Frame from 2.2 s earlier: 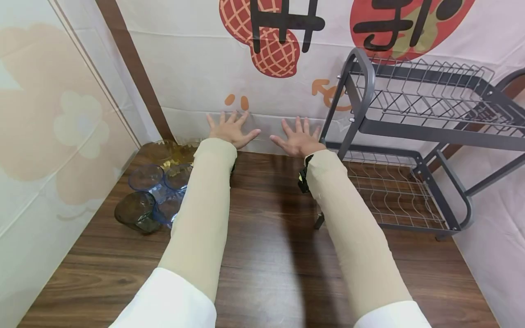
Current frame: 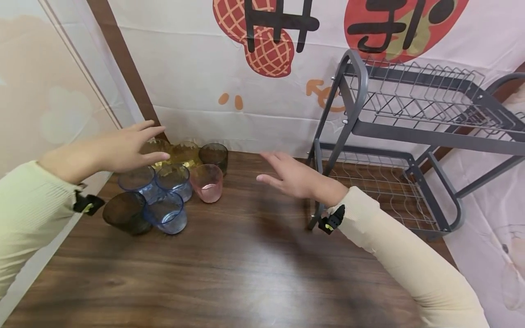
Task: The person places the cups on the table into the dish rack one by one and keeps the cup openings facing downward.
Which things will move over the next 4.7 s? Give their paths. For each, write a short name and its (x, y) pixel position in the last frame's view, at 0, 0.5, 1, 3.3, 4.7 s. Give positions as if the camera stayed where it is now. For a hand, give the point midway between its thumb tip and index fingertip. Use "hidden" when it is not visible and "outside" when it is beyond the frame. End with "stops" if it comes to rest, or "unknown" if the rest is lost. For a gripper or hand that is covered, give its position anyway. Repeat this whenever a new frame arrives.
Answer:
dark smoky cup: (128, 214) (128, 214) (128, 214) hidden (159, 182)
left hand: (157, 142) (105, 168) unknown
right hand: (249, 164) (248, 179) (248, 192) (233, 196) (205, 187)

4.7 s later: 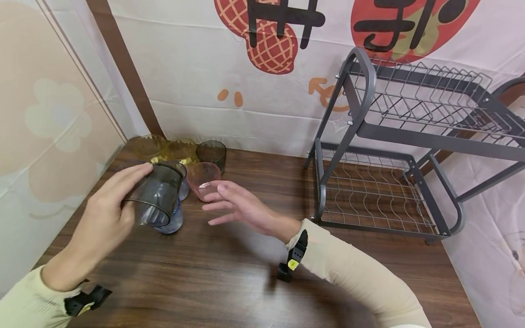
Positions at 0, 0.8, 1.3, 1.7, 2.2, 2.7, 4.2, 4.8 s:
dark smoky cup: (156, 193) (195, 197) (202, 198) (209, 201) (217, 202) (228, 198) (291, 196) (316, 197)
left hand: (130, 181) (173, 189) (180, 192) (188, 200) (198, 209) (193, 208) (136, 186) (132, 195)
right hand: (203, 187) (191, 181) (192, 189) (197, 193) (204, 196) (216, 196) (283, 196) (310, 196)

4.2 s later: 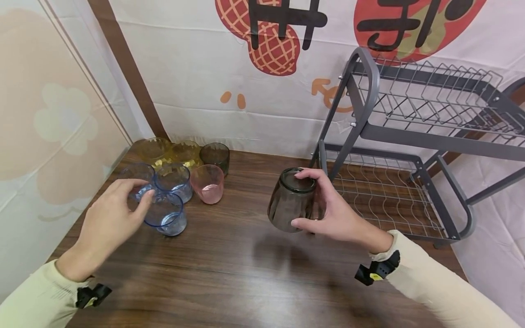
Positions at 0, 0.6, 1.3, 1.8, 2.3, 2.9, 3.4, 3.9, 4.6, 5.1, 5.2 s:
dark smoky cup: (292, 200) (318, 200) (353, 195) (366, 184) (363, 173) (357, 163) (352, 158) (343, 153) (338, 151) stops
left hand: (139, 188) (135, 197) (141, 202) (147, 206) (152, 208) stops
right hand: (285, 199) (313, 199) (348, 193) (360, 182) (357, 167) (346, 159) (341, 154) (333, 149) (330, 144) (324, 149) (324, 148)

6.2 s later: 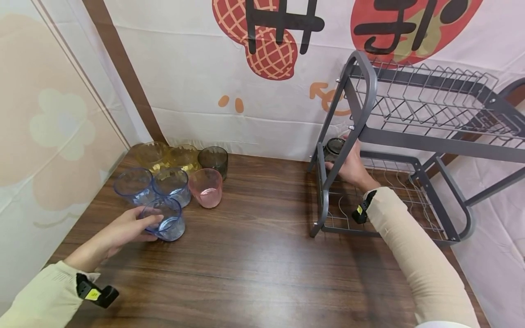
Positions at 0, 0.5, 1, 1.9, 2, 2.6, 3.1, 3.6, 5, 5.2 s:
clear blue cup: (164, 220) (164, 220) (164, 220) (164, 221) (163, 221) (161, 222) (160, 221) (160, 221) (173, 212) (177, 211)
left hand: (151, 215) (151, 215) (151, 216) (149, 218) (148, 218) (147, 218) (145, 217) (146, 216) (162, 204) (167, 201)
right hand: (325, 147) (333, 141) (342, 138) (339, 141) (340, 141) (344, 150) (346, 156) (349, 162) (332, 186) (330, 189)

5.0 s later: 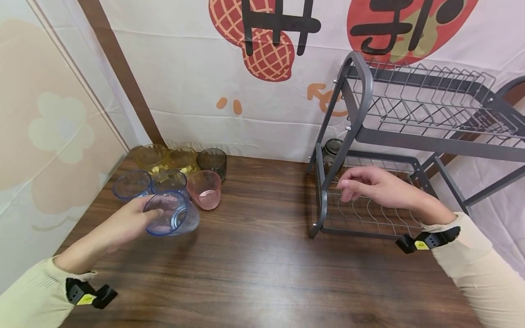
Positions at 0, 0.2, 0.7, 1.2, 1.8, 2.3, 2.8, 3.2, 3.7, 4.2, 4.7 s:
clear blue cup: (171, 214) (175, 213) (182, 209) (192, 206) (204, 206) (215, 207) (228, 210) (239, 213) (250, 217) (257, 215) (260, 214)
left hand: (160, 206) (165, 203) (171, 197) (180, 188) (187, 188) (196, 194) (207, 198) (223, 202) (225, 211) (236, 213) (242, 215)
right hand: (330, 187) (328, 189) (314, 199) (300, 202) (288, 192) (283, 183) (277, 184) (268, 190) (257, 199) (249, 206) (248, 207)

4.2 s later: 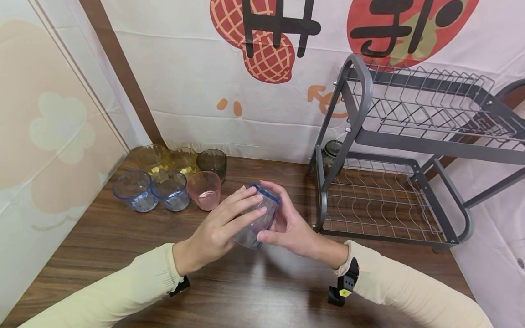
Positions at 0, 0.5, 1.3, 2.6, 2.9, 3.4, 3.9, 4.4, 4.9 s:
clear blue cup: (257, 216) (259, 215) (262, 216) (272, 216) (277, 214) (290, 211) (311, 209) (328, 207) (348, 200)
left hand: (235, 214) (242, 215) (245, 219) (255, 239) (251, 239) (241, 231) (225, 222) (209, 214) (191, 200)
right hand: (248, 206) (247, 208) (250, 210) (259, 215) (266, 212) (281, 210) (303, 207) (321, 205) (341, 199)

